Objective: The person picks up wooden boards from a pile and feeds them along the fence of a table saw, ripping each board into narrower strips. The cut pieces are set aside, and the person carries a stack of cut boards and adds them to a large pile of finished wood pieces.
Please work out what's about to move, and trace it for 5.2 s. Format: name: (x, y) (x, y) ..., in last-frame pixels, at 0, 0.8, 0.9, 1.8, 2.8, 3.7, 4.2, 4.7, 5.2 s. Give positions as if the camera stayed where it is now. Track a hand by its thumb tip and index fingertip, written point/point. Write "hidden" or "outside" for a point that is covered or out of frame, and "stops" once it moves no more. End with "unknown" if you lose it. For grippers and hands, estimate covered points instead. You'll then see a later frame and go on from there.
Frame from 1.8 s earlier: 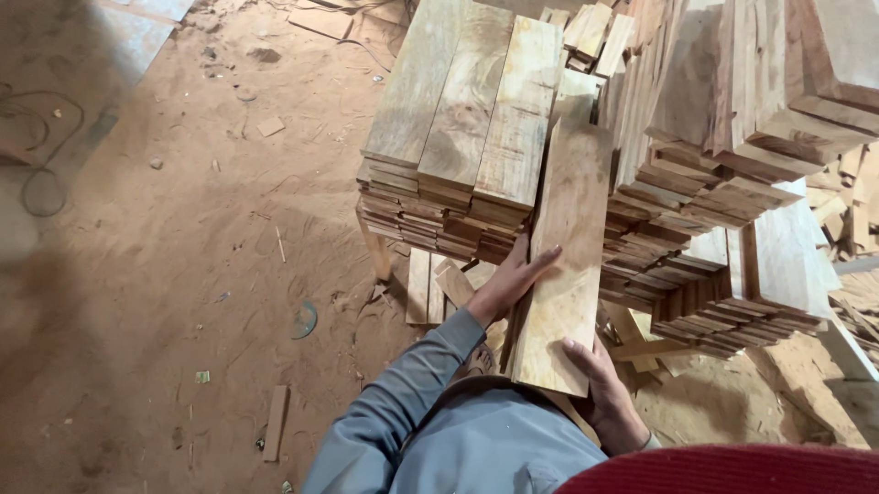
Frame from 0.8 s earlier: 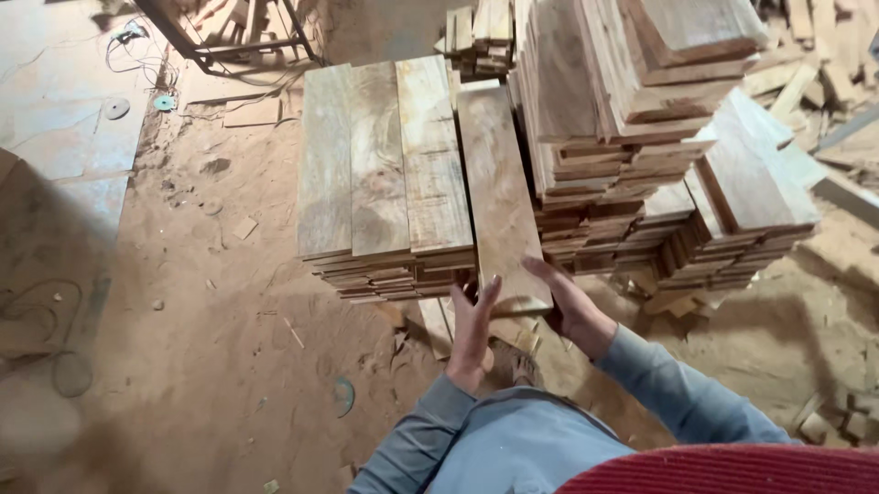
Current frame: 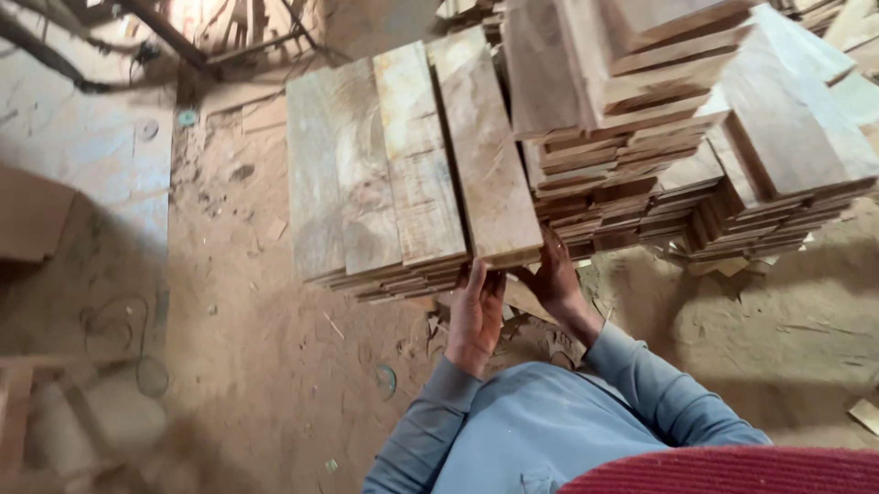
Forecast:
left hand: (477, 263)/(482, 253) (490, 366)/(485, 353) (458, 359)/(447, 344) (295, 269)/(296, 243) (442, 437)/(469, 428) (437, 429)/(464, 425) (442, 426)/(456, 424) outside unknown
right hand: (507, 267)/(526, 225) (507, 253)/(531, 215) (509, 256)/(546, 208) (526, 258)/(552, 216) (513, 278)/(504, 239) (507, 275)/(509, 231) (508, 272)/(517, 225) (514, 272)/(524, 216) (626, 351)/(654, 307)

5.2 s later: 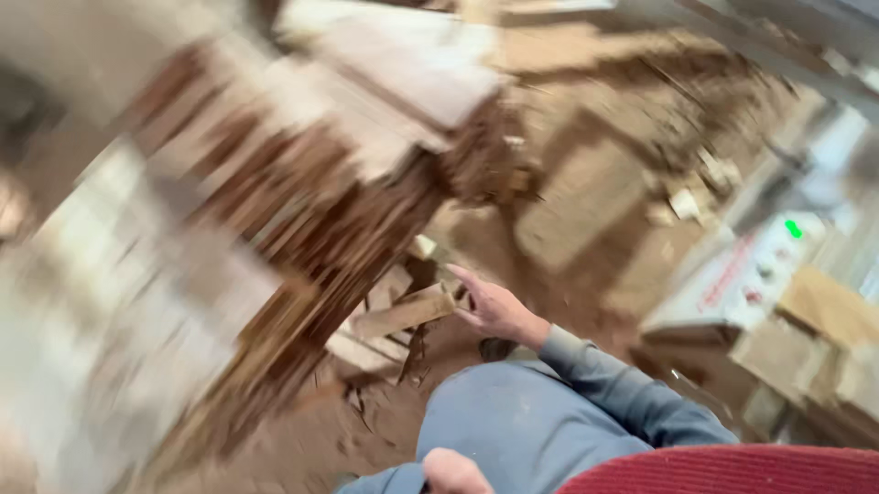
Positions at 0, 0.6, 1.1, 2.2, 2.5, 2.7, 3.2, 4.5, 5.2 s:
golden-yellow wooden board: (831, 305) (831, 305) outside outside outside outside outside outside outside
right hand: (457, 312)/(450, 264) (681, 307)/(688, 296) (754, 259)/(762, 259) outside outside outside outside outside outside

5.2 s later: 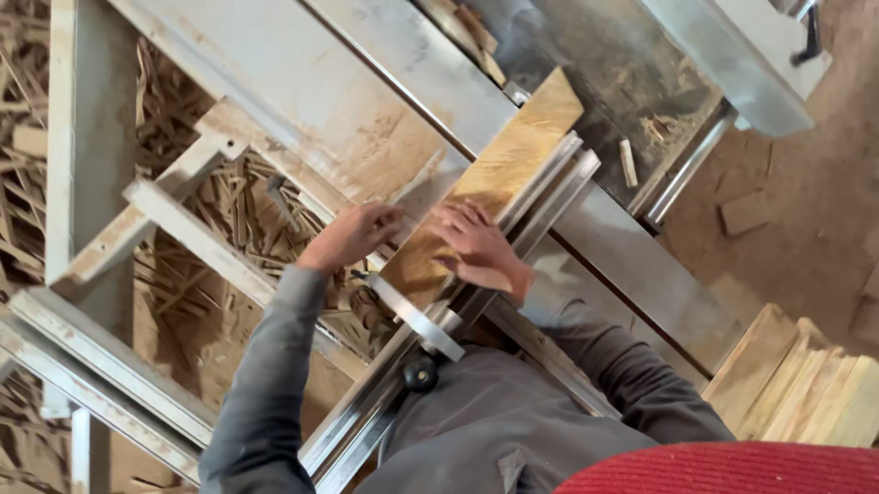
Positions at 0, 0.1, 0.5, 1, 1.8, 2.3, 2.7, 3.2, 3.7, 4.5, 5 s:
golden-yellow wooden board: (481, 189) (485, 193) (497, 176) (449, 125) (384, 112) (397, 125) (415, 151) (427, 153) (430, 154) (437, 139) (435, 144)
angled yellow wood offcut: hidden hidden hidden hidden (458, 23) (458, 23) (458, 23) (434, 4) outside outside outside
sliding saw table with crosscut fence: (529, 220) (533, 216) (535, 204) (489, 154) (442, 115) (456, 125) (467, 148) (478, 157) (479, 145) stops
left hand: (391, 234)/(397, 215) (427, 215)/(421, 196) (441, 211)/(421, 199) (393, 176)/(373, 162) (360, 133)/(340, 121) (379, 144)/(358, 135) (396, 162)/(383, 155) (414, 175)/(398, 165) (417, 174)/(401, 161) (424, 175)/(406, 164) (424, 176)/(408, 163)
right hand: (434, 260)/(432, 227) (444, 273)/(444, 250) (448, 268)/(457, 265) (394, 224)/(404, 223) (348, 181)/(357, 183) (381, 204)/(379, 199) (541, 3)/outside outside outside outside outside

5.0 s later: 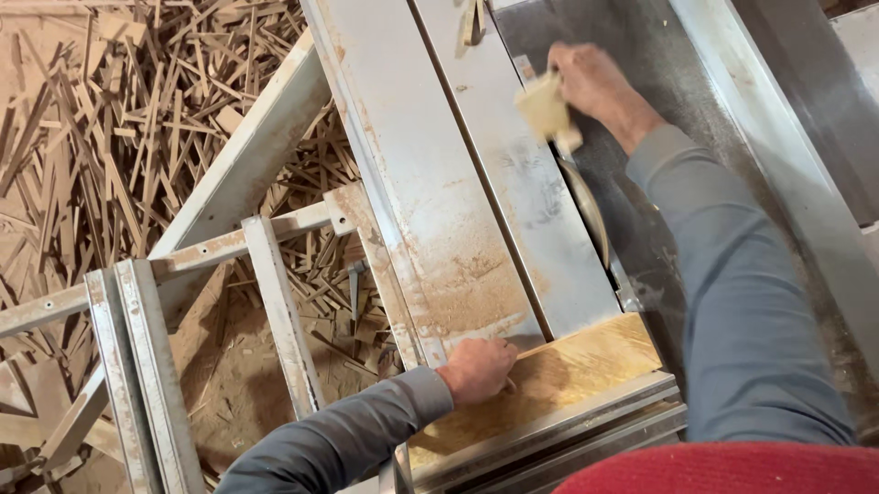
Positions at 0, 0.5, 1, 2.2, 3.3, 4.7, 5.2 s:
golden-yellow wooden board: (536, 391) (520, 384) (518, 364) (540, 329) (519, 310) (543, 319) (529, 326)
angled yellow wood offcut: (544, 107) (642, 164) (615, 162) (439, 492) hidden hidden hidden
sliding saw table with crosscut fence: (584, 429) (584, 429) (564, 407) (542, 406) (563, 374) stops
left hand: (509, 386)/(501, 362) (496, 381)/(485, 354) (475, 361)/(464, 336) (359, 382)/(367, 372) (408, 301)/(398, 283) (486, 339)/(501, 306) (461, 357)/(482, 312)
right hand: (558, 68)/(554, 56) (659, 167)/(663, 148) (615, 196)/(632, 142) outside (491, 443)/(492, 431) (633, 295)/(639, 279) (635, 290)/(638, 292)

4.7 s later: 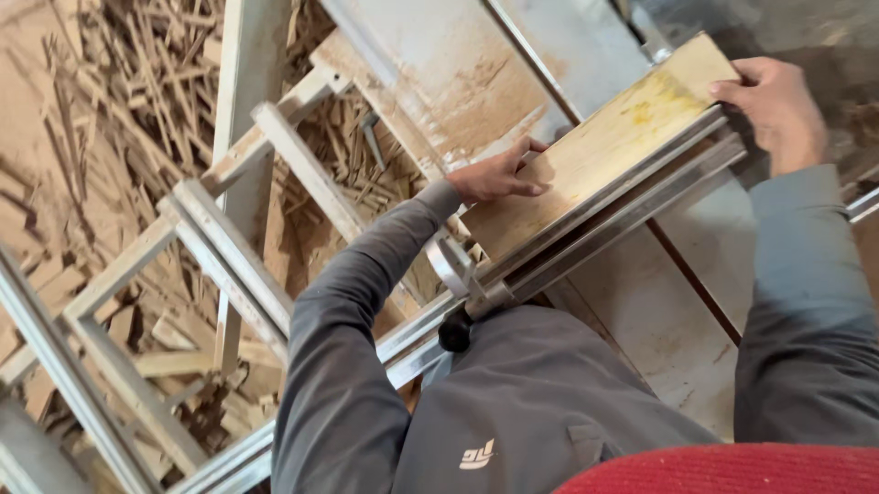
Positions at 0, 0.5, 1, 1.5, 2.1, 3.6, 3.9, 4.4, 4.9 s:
golden-yellow wooden board: (597, 148) (584, 162) (589, 169) (576, 171) (568, 172) (618, 236) (640, 260) (656, 285) (726, 332)
sliding saw table with crosscut fence: (632, 192) (632, 192) (632, 192) (632, 192) (634, 201) (706, 308) (745, 342) (773, 385) (773, 385)
left hand: (540, 189)/(548, 151) (520, 216)/(531, 165) (515, 219)/(515, 179) (521, 218)/(510, 176) (509, 206)/(499, 167) (555, 258)/(535, 231) (588, 280)/(559, 263) (612, 297)/(582, 279) (680, 339)/(657, 312)
right hand: (701, 85)/(705, 65) (702, 79)/(706, 82) (693, 86)/(703, 82) (593, 200)/(615, 190) (537, 236)/(534, 228) (595, 401)/(618, 386) outside outside outside

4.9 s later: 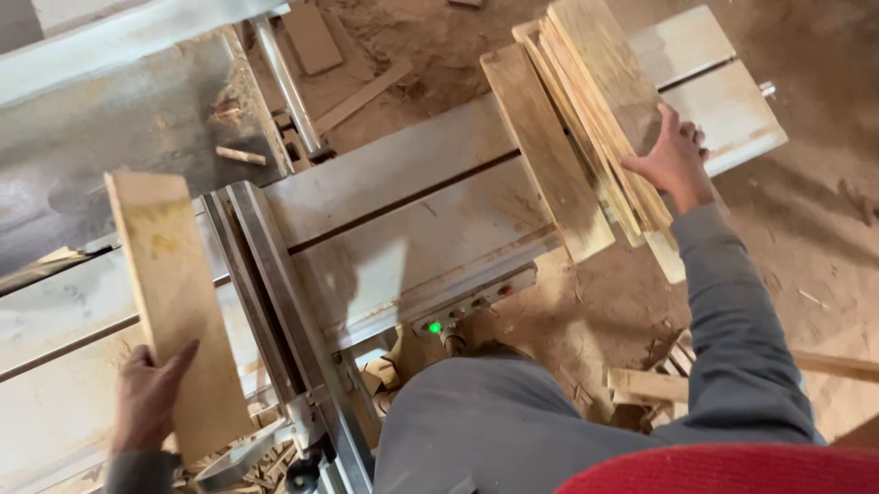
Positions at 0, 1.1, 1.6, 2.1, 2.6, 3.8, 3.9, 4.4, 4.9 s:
golden-yellow wooden board: (172, 313) (474, 213) stops
pale greenish wooden board: (614, 82) (387, 93) (14, 491) (290, 263) (317, 256) (337, 204) (338, 211) (337, 212) (333, 242)
curved metal flip stop: (247, 453) (247, 453) (290, 401) (317, 394) (299, 417) (269, 422) (269, 422) (278, 421) (286, 422)
left hand: (197, 338)/(192, 341) (369, 218)/(321, 179) outside (219, 328)/(177, 307) (236, 316)/(206, 295) (300, 429)/(254, 405) (296, 433)/(247, 411) (298, 423)/(242, 403) (293, 429)/(250, 402)
right hand: (620, 165)/(666, 102) (374, 229)/(370, 151) (228, 479)/(191, 444) (333, 457)/(279, 441) (296, 469)/(252, 471) (213, 189)/(214, 171) (210, 193)/(212, 173) (202, 193)/(208, 177) (197, 201)/(203, 189)

